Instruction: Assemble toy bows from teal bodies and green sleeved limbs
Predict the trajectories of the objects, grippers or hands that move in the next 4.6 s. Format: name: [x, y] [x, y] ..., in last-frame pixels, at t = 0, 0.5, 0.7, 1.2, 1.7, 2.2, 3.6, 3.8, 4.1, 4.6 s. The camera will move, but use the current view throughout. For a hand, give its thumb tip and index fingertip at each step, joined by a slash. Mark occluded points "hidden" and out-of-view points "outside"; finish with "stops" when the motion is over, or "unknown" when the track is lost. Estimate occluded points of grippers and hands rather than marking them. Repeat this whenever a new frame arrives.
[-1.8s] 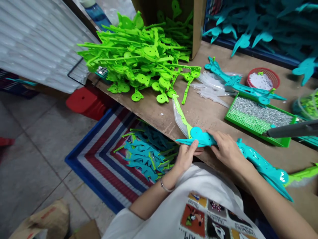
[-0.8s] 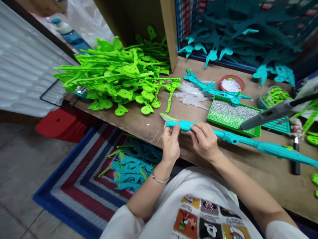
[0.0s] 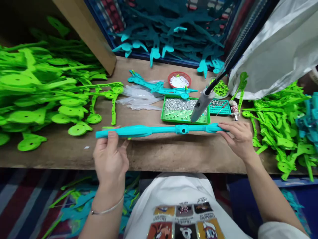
teal toy bow with green limbs: [182, 129] [180, 138] [179, 144] [181, 141] [172, 144] [180, 146] [181, 146] [181, 145] [182, 143] [183, 146]
left hand: [112, 130]/[114, 130] [118, 144]/[82, 140] [162, 150]/[161, 132] [163, 143]/[167, 137] [196, 148]/[194, 142] [180, 161]/[179, 133] [174, 158]/[176, 151] [176, 158]/[177, 148] [184, 158]/[177, 134] [187, 158]/[180, 134]
right hand: [220, 132]/[218, 126] [218, 149]/[216, 144] [215, 157]/[214, 154] [213, 150]/[216, 135] [206, 150]/[203, 143] [202, 144]/[198, 142] [191, 81]/[191, 78] [208, 106]/[210, 106] [204, 138]/[204, 139] [205, 142]/[205, 143]

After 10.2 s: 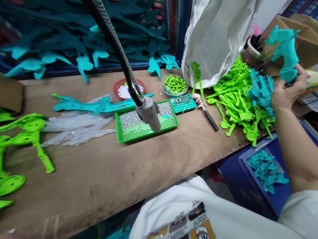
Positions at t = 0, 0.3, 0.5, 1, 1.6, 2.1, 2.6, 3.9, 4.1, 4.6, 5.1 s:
teal bow body half with wires: [287, 52] [263, 68] [249, 75] [218, 104] [164, 155] [157, 154] stops
right hand: [280, 82]/[294, 66] [254, 107]/[263, 91] [239, 114]/[238, 99] [209, 140]/[220, 125] [207, 117]/[203, 111] [180, 105]/[175, 102] [176, 105]/[173, 104] [177, 104]/[174, 101] [178, 106]/[174, 103] [178, 106]/[173, 103] [179, 108]/[177, 108]

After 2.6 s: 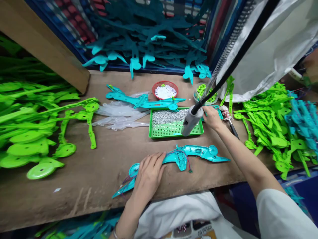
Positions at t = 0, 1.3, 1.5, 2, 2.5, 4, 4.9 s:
left hand: [164, 165]/[167, 154] [164, 165]/[167, 155] [164, 165]/[167, 155] [163, 165]/[166, 155] [164, 166]/[167, 156] [163, 171]/[167, 162] [163, 171]/[167, 162]
right hand: [204, 113]/[201, 111] [206, 112]/[203, 108] [206, 114]/[202, 111] [206, 115]/[201, 110] [207, 116]/[205, 116] [211, 120]/[207, 115] [200, 149]/[199, 148]

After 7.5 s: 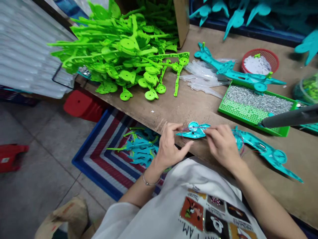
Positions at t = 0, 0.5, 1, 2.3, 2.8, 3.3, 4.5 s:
teal bow body half with wires: [238, 138] [228, 134] [237, 140] [241, 142] [237, 140] [236, 141] [233, 142]
left hand: [191, 143]/[184, 128] [191, 141]/[185, 120] [193, 128]/[193, 123] [204, 132]/[205, 122] [231, 143]/[236, 134] [235, 146]/[235, 134] [230, 146]/[229, 138]
right hand: [209, 138]/[204, 134] [210, 129]/[208, 127] [256, 138]/[258, 138] outside [239, 153]/[239, 137] [263, 152]/[257, 149] [256, 145]/[251, 146]

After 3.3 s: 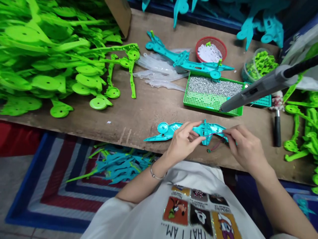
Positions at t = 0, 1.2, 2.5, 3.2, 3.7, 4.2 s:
left hand: [203, 137]/[201, 125] [201, 137]/[199, 130] [193, 132]/[195, 135] [192, 139]/[194, 139] stops
right hand: [226, 135]/[222, 134] [222, 130]/[219, 132] [213, 134]/[210, 131] [210, 135]/[208, 129] [210, 137]/[208, 129] [213, 136]/[209, 129]

